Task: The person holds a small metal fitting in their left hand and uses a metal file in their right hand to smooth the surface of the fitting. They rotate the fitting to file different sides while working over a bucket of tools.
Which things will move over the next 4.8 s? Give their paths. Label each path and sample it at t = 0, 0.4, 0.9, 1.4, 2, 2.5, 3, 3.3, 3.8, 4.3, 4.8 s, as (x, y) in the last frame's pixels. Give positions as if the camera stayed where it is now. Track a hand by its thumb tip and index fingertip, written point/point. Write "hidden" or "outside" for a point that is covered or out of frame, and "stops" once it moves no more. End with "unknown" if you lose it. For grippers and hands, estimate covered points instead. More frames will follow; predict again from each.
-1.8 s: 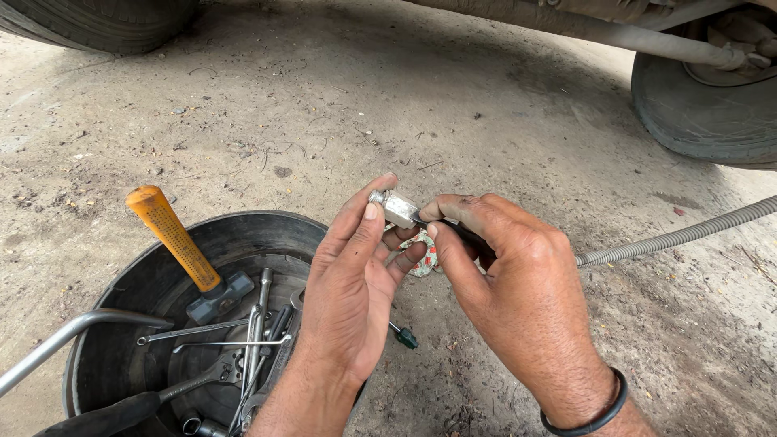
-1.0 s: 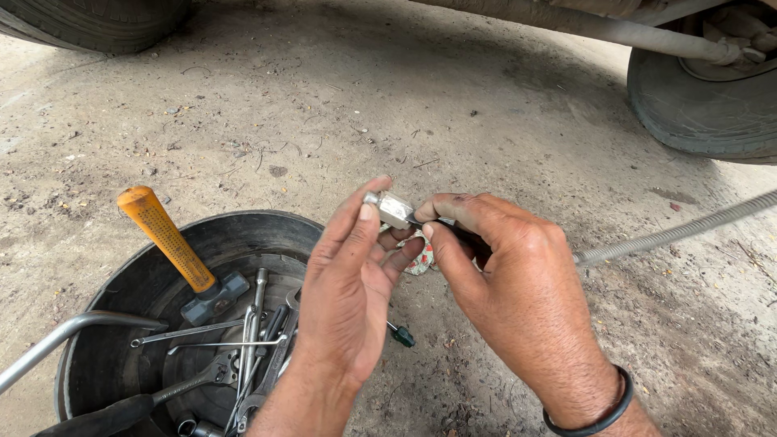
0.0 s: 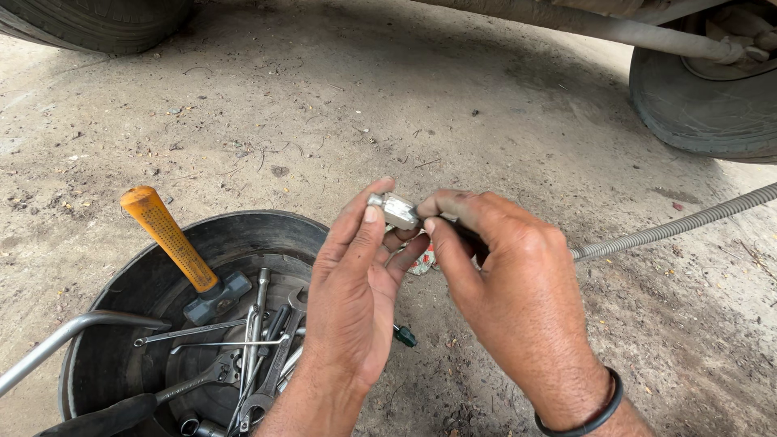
silver metal fitting on a ribbed hose: (397, 210) (403, 214) (411, 219) (408, 218) (406, 214) (394, 205) (391, 203) (395, 207) (400, 211) (396, 207) (395, 206)
left hand: (371, 209)/(392, 183) (379, 210)/(399, 184) (390, 221)/(411, 192) (388, 211)/(413, 185) (379, 211)/(405, 186) (369, 204)/(390, 178) (363, 207)/(383, 178) (371, 209)/(389, 183) (376, 212)/(394, 183) (372, 213)/(390, 185) (368, 208)/(387, 178)
right hand: (431, 231)/(429, 209) (436, 231)/(434, 202) (440, 231)/(440, 207) (438, 236)/(440, 214) (449, 240)/(444, 214) (446, 237)/(440, 210) (423, 234)/(425, 208) (434, 233)/(432, 210) stops

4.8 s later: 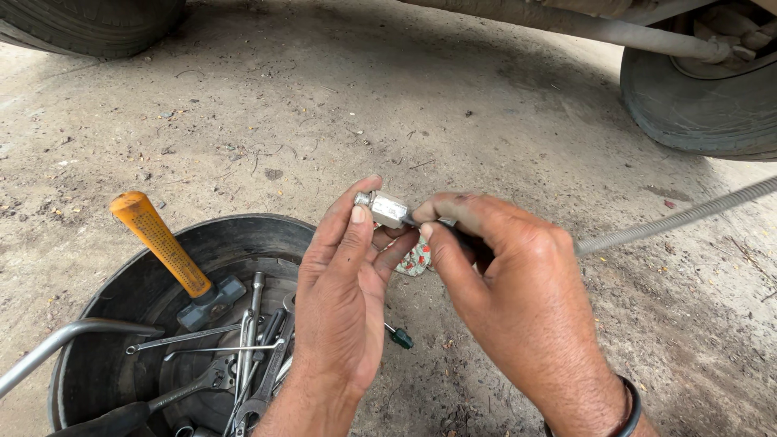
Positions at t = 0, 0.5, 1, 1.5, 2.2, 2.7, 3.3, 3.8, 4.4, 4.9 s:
silver metal fitting on a ribbed hose: (386, 209) (397, 213) (401, 219) (402, 221) (383, 216) (387, 210) (395, 212) (399, 214) (406, 218) (395, 211)
left hand: (359, 211)/(379, 181) (377, 217)/(400, 190) (382, 217)/(403, 189) (383, 224)/(400, 194) (372, 220)/(375, 191) (375, 218)/(381, 185) (382, 222)/(387, 189) (388, 223)/(392, 187) (397, 226)/(402, 191) (387, 223)/(391, 184)

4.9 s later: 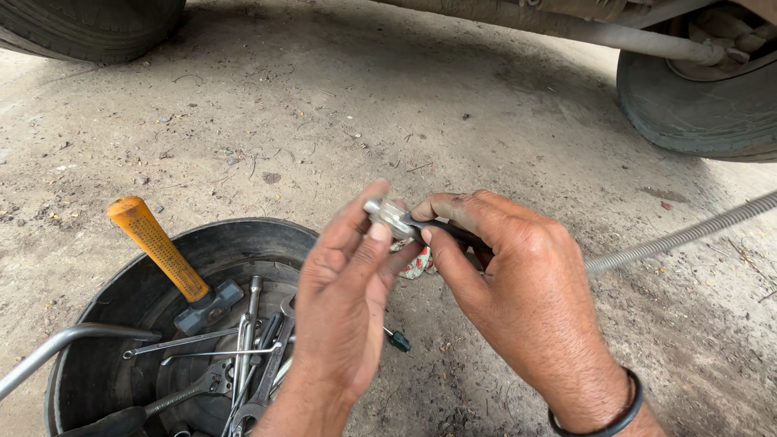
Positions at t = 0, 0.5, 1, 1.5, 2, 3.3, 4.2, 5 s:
left hand: (380, 227)/(385, 189) (384, 227)/(389, 190) (389, 231)/(392, 194) (385, 228)/(389, 188) (399, 233)/(401, 192) (388, 231)/(391, 194) (388, 234)/(390, 197) (385, 227)/(387, 186)

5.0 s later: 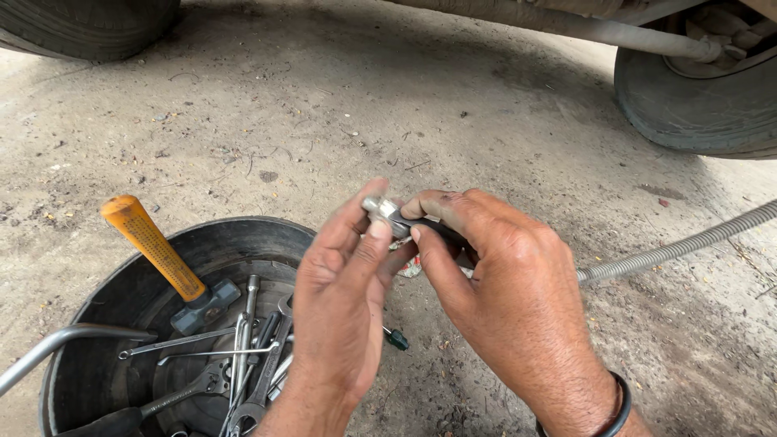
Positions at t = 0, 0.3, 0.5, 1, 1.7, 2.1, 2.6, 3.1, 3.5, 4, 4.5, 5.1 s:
silver metal fitting on a ribbed hose: (387, 214) (388, 215) (385, 210) (391, 216) (374, 204) (376, 205) (379, 210) (379, 210) (382, 212) (388, 216) stops
left hand: (382, 225)/(384, 184) (381, 223)/(384, 184) (378, 222)/(380, 182) (382, 227)/(386, 187) (360, 214)/(363, 175) (364, 220)/(365, 181) (371, 226)/(366, 187) (369, 224)/(366, 188) (374, 226)/(368, 189) (378, 227)/(379, 189) (383, 229)/(385, 188) (381, 227)/(383, 184)

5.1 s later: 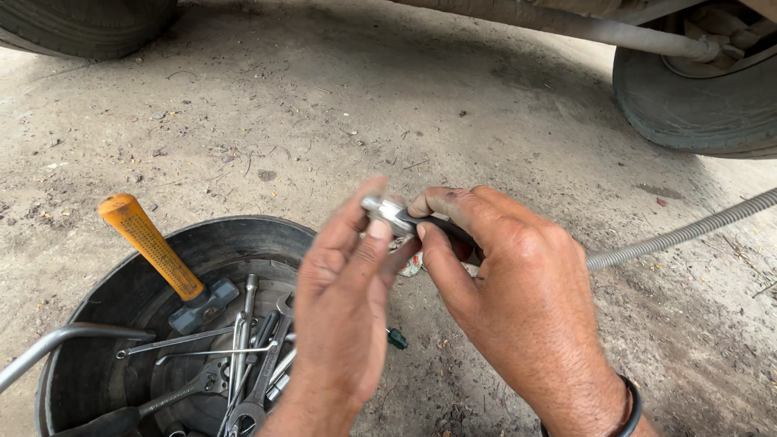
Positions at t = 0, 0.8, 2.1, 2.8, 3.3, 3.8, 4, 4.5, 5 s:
silver metal fitting on a ribbed hose: (388, 214) (397, 215) (396, 215) (394, 215) (395, 213) (387, 207) (393, 212) (384, 206) (374, 202)
left hand: (379, 226)/(381, 183) (387, 230)/(391, 189) (384, 230)/(390, 187) (386, 230)/(392, 189) (386, 230)/(393, 191) (376, 216)/(380, 174) (382, 225)/(387, 185) (369, 220)/(375, 180) (357, 213)/(364, 176)

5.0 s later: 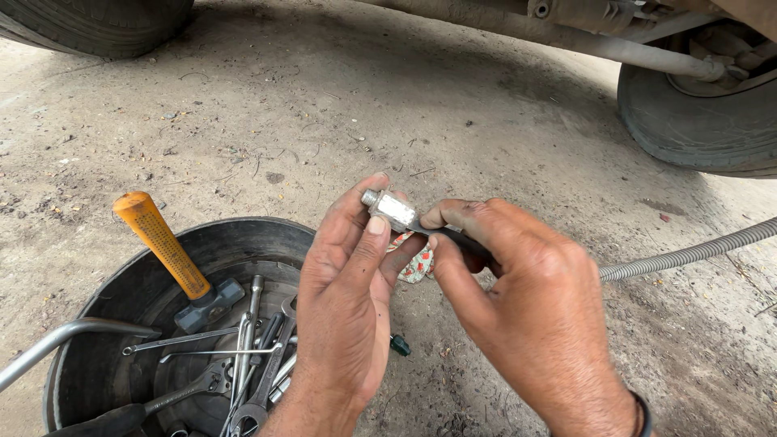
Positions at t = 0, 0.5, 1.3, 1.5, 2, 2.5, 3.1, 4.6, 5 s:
silver metal fitting on a ribbed hose: (392, 209) (392, 207) (409, 218) (396, 211) (401, 215) (397, 211) (400, 213) (397, 224) (402, 220)
left hand: (376, 220)/(382, 183) (379, 223)/(383, 183) (396, 227)/(400, 186) (383, 226)/(384, 187) (388, 227)/(391, 189) (383, 223)/(385, 186) (389, 226)/(392, 183) (390, 227)/(392, 195) (390, 229)/(393, 192)
right hand: (438, 247)/(438, 223) (436, 244)/(441, 217) (445, 237)/(450, 209) (440, 246)/(444, 220) (445, 247)/(449, 226) (445, 240)/(452, 215) (437, 238)/(445, 209) (445, 249)/(445, 228) (440, 251)/(444, 223)

